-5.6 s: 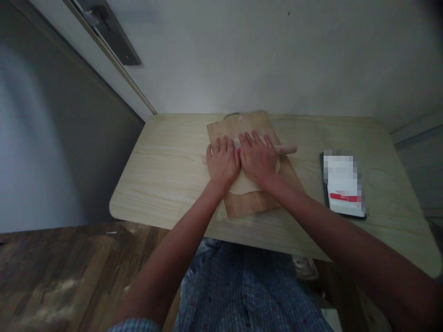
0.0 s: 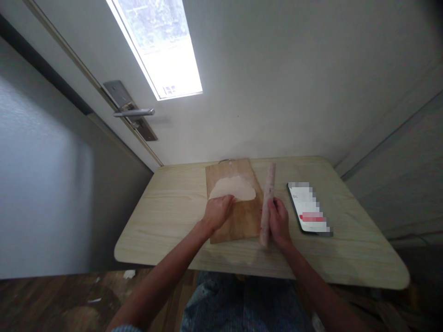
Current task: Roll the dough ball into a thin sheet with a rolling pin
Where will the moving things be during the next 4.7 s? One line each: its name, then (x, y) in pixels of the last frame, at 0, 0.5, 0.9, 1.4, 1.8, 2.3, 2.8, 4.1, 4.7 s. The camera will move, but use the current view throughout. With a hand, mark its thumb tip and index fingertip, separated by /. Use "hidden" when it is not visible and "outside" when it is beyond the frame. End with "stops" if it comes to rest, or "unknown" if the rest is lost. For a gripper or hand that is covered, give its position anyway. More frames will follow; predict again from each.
wooden rolling pin: (268, 202) (269, 203) (266, 203) (266, 202) (246, 191) (242, 196) (241, 191) (242, 199) (240, 187)
flat pale dough sheet: (232, 190) (239, 191) (234, 199) (236, 198) (233, 201) (237, 201) (238, 199) stops
left hand: (233, 200)/(231, 202) (218, 170)/(222, 180) (223, 187)/(220, 192) (226, 181)/(222, 187) (204, 167)/(208, 171) (231, 197)/(229, 186) (230, 182)/(225, 173) (233, 199)/(226, 187) (232, 174)/(226, 167)
right hand: (270, 200)/(266, 202) (270, 200)/(267, 202) (268, 200)/(265, 201) (266, 199)/(263, 201) (244, 193)/(239, 189) (252, 187)/(251, 180) (246, 178)/(246, 169) (249, 195)/(247, 184) (244, 175)/(242, 165)

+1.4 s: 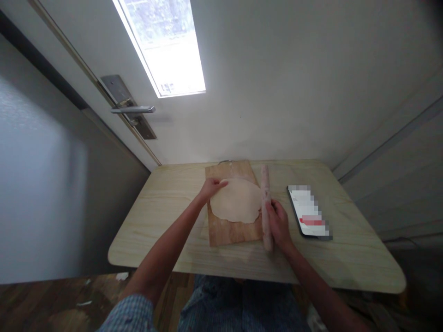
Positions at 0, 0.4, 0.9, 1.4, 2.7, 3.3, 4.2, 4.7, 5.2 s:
wooden rolling pin: (267, 205) (246, 193) (243, 199) (241, 193) (242, 202) (241, 189) (239, 180) (239, 181) (241, 190)
left hand: (226, 182)/(222, 189) (205, 168)/(208, 172) (231, 199)/(229, 188) (231, 183)/(225, 175) (233, 201)/(226, 189) (233, 176)/(226, 169) (233, 159)/(227, 166) (230, 160)/(225, 168) (229, 180)/(224, 177)
right hand: (267, 202)/(264, 204) (245, 196)/(240, 191) (253, 189)/(252, 182) (247, 180)/(246, 171) (250, 197)/(248, 186) (244, 177)/(243, 167) (241, 160)/(243, 161) (243, 162)/(245, 164) (248, 180)/(248, 175)

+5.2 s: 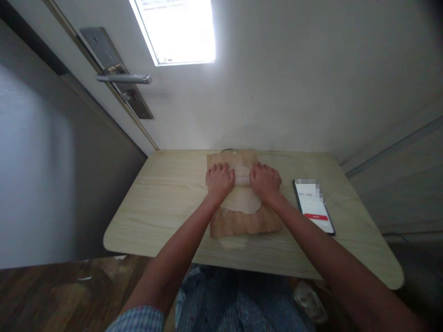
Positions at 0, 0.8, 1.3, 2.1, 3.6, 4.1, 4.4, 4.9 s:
wooden rolling pin: (244, 181) (247, 195) (244, 178) (243, 177) (243, 171) (243, 188) (243, 181) (242, 171)
left hand: (233, 169)/(227, 166) (236, 193)/(227, 179) (236, 162)/(228, 157) (232, 161)/(226, 159) (232, 150)/(226, 155) (228, 184)/(226, 179) (231, 172)/(226, 162) (232, 152)/(226, 157)
right hand: (253, 170)/(253, 165) (255, 194)/(254, 184) (249, 167)/(247, 159) (249, 167)/(249, 164) (247, 158)/(250, 160) (247, 189)/(246, 179) (246, 176)/(245, 166) (245, 156)/(246, 156)

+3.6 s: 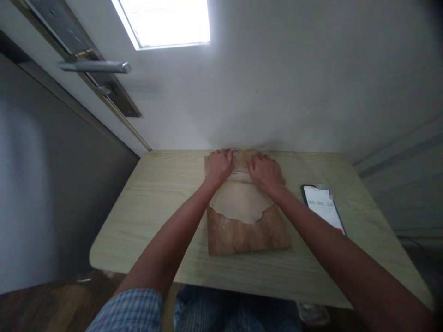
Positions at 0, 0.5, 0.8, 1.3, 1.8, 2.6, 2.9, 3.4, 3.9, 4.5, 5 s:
wooden rolling pin: (245, 176) (246, 197) (246, 188) (244, 176) (243, 169) (244, 175) (243, 186) (243, 185) (244, 173) (243, 169) (242, 164)
left hand: (233, 153)/(227, 157) (229, 193)/(227, 185) (232, 179)/(227, 167) (233, 154)/(226, 160) (235, 141)/(229, 150) (229, 157)/(225, 161) (227, 182)/(225, 174) (228, 178)/(225, 171) (233, 157)/(226, 160) (233, 145)/(226, 153) (231, 140)/(227, 149)
right hand: (250, 162)/(253, 163) (251, 198)/(250, 186) (249, 183)/(248, 171) (248, 158)/(248, 159) (246, 147)/(247, 150) (247, 160)/(249, 160) (247, 184)/(248, 173) (247, 181)/(245, 171) (245, 160)/(245, 160) (245, 151)/(246, 152) (245, 146)/(246, 147)

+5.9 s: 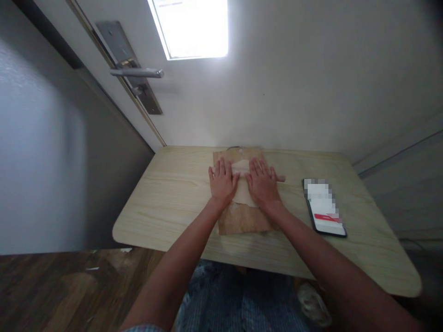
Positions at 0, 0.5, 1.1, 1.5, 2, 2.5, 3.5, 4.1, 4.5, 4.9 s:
wooden rolling pin: (248, 175) (249, 170) (248, 161) (248, 160) (246, 157) (247, 157) (247, 172) (279, 179) stops
left hand: (238, 174)/(230, 162) (238, 166)/(233, 157) (243, 150)/(235, 153) (243, 144)/(235, 149) (238, 141)/(235, 146) (237, 142)/(235, 146) (239, 175)/(233, 164) (233, 171)/(227, 170) (239, 175)/(236, 175) (241, 174)/(238, 174)
right hand: (248, 175)/(250, 162) (246, 166)/(249, 157) (248, 149)/(248, 153) (248, 145)/(248, 149) (245, 139)/(249, 147) (246, 140)/(248, 148) (245, 175)/(244, 165) (278, 173)/(274, 175) (277, 179)/(274, 180) (281, 179)/(278, 177)

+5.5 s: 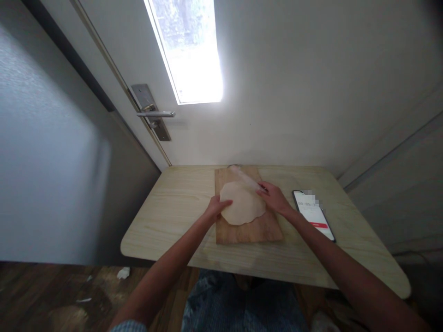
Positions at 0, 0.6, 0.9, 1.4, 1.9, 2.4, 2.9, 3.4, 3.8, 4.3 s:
wooden rolling pin: (255, 185) (249, 191) (247, 190) (245, 190) (245, 195) (246, 188) (244, 183) (245, 181) (244, 186) (245, 188)
left hand: (232, 201)/(231, 198) (228, 202)/(225, 207) (219, 180)/(219, 184) (229, 183)/(228, 179) (229, 191)/(227, 181) (231, 180)/(230, 173) (231, 169)/(231, 167) (232, 166)/(231, 167) (231, 178)/(230, 178) (231, 184)/(229, 177)
right hand: (258, 190)/(254, 186) (249, 194)/(244, 187) (245, 194)/(242, 188) (254, 183)/(253, 182) (255, 191)/(253, 184) (252, 180)/(250, 172) (251, 170)/(250, 162) (251, 169)/(251, 169) (251, 180)/(250, 179) (250, 186)/(248, 179)

